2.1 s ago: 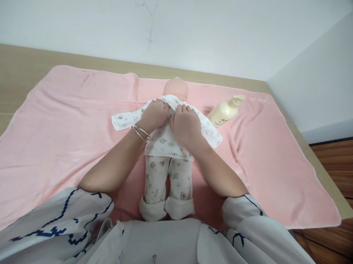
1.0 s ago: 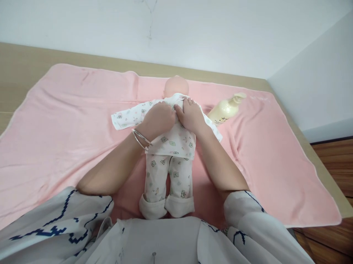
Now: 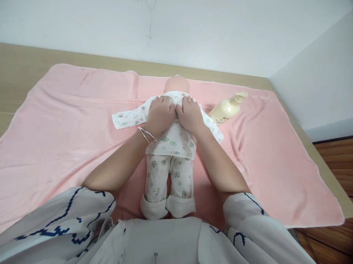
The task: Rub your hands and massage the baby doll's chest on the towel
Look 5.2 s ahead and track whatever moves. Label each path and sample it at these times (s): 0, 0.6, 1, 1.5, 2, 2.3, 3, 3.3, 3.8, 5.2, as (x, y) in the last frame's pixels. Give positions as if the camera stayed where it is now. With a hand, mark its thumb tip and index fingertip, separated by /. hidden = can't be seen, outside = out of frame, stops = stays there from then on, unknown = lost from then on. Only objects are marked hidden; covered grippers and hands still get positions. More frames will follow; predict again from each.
left hand: (171, 104)/(172, 104) (166, 100)/(168, 109) (174, 112)/(175, 117) (167, 101)/(169, 105) (168, 102)/(168, 106) (170, 110)/(170, 114) (173, 109)/(173, 108) (165, 102)/(169, 106) (158, 83)/(162, 90) (190, 90)/(205, 93)
right hand: (178, 104)/(184, 96) (178, 112)/(180, 108) (179, 104)/(183, 100) (177, 108)/(176, 107) (177, 105)/(182, 96) (176, 105)/(181, 97) (180, 104)/(185, 95) (172, 115)/(170, 101) (192, 95)/(188, 83) (223, 81)/(224, 57)

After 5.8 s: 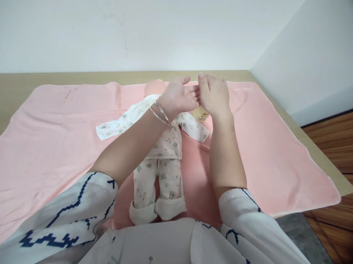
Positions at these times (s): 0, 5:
left hand: (190, 76)/(207, 88) (54, 101)/(41, 28)
right hand: (202, 70)/(194, 79) (48, 213)/(50, 137)

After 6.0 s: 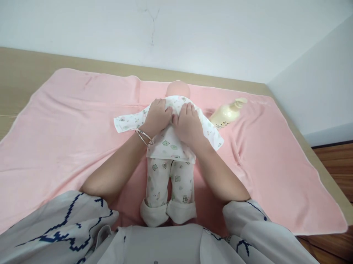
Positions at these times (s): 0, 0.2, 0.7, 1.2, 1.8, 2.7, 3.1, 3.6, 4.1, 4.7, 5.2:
left hand: (167, 107)/(169, 107) (167, 106)/(170, 111) (168, 113)/(171, 118) (170, 116)/(172, 124) (174, 116)/(171, 122) (170, 106)/(170, 109) (172, 111)/(171, 114) (172, 113)/(170, 118) (172, 112)/(171, 111) (169, 109)/(171, 114) (171, 108)/(171, 110)
right hand: (175, 115)/(183, 103) (173, 117)/(173, 104) (177, 114)/(184, 105) (181, 109)/(184, 107) (183, 108)/(180, 116) (179, 108)/(180, 112) (179, 108)/(181, 108) (178, 115)/(180, 114) (178, 110)/(180, 106) (177, 116)/(179, 121) (179, 110)/(181, 105)

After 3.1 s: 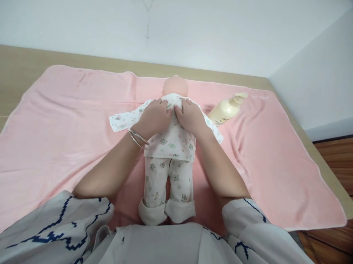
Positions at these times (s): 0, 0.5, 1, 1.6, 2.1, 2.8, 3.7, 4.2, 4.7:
right hand: (176, 104)/(179, 105) (176, 112)/(178, 111) (175, 106)/(178, 103) (175, 113)/(177, 118) (177, 106)/(179, 102) (179, 105)/(178, 107) (178, 106)/(181, 100) (172, 115)/(177, 103) (174, 108)/(179, 97)

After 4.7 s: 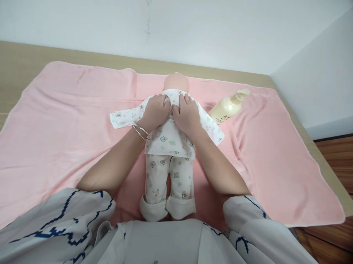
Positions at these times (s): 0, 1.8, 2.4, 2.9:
left hand: (166, 99)/(168, 106) (171, 110)/(173, 111) (168, 102)/(169, 106) (170, 101)/(169, 103)
right hand: (175, 105)/(180, 94) (183, 101)/(179, 106) (176, 109)/(181, 107) (180, 105)/(179, 110)

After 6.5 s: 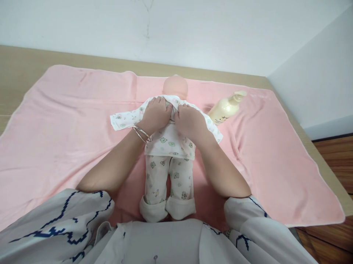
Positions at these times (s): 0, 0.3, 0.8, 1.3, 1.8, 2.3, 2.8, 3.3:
left hand: (167, 107)/(169, 111) (171, 115)/(173, 119) (170, 107)/(171, 113) (170, 106)/(172, 108) (167, 103)/(168, 109) (168, 109)/(171, 112) (166, 100)/(169, 102) (161, 93)/(164, 95)
right hand: (179, 112)/(177, 116) (180, 104)/(182, 100) (177, 106)/(181, 99) (176, 106)/(173, 107) (177, 112)/(175, 112) (174, 110)/(180, 99) (178, 102)/(181, 91) (174, 105)/(172, 90)

